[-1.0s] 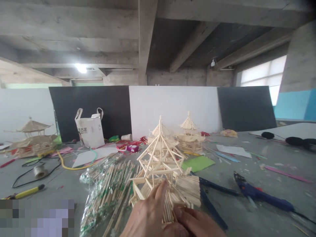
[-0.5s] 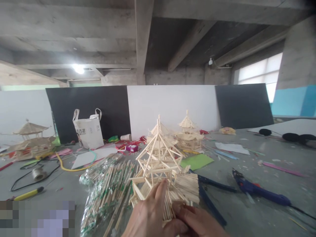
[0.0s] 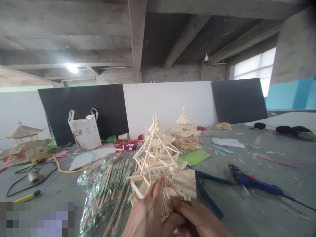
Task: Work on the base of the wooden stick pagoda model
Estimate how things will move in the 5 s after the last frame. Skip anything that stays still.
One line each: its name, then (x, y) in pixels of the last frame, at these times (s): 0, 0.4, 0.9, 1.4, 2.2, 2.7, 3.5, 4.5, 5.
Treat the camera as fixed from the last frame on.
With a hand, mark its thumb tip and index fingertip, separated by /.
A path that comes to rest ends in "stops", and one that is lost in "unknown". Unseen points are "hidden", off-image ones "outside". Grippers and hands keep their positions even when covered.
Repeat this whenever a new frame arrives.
left hand: (172, 214)/(165, 177) (172, 215)/(164, 178) (170, 213)/(165, 178) (171, 211)/(169, 183) (168, 214)/(163, 177) (163, 216)/(166, 181) (165, 213)/(170, 191) unknown
right hand: (170, 200)/(174, 220) (171, 199)/(174, 219) (167, 195)/(170, 212) (171, 196)/(173, 216) (167, 202)/(171, 214) (172, 203)/(171, 214) (167, 200)/(168, 217) unknown

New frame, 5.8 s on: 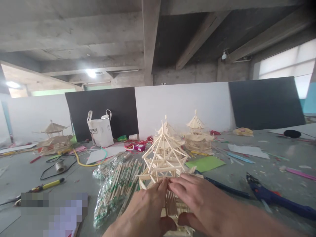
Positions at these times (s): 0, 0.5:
right hand: (181, 218)/(169, 192) (179, 212)/(171, 191)

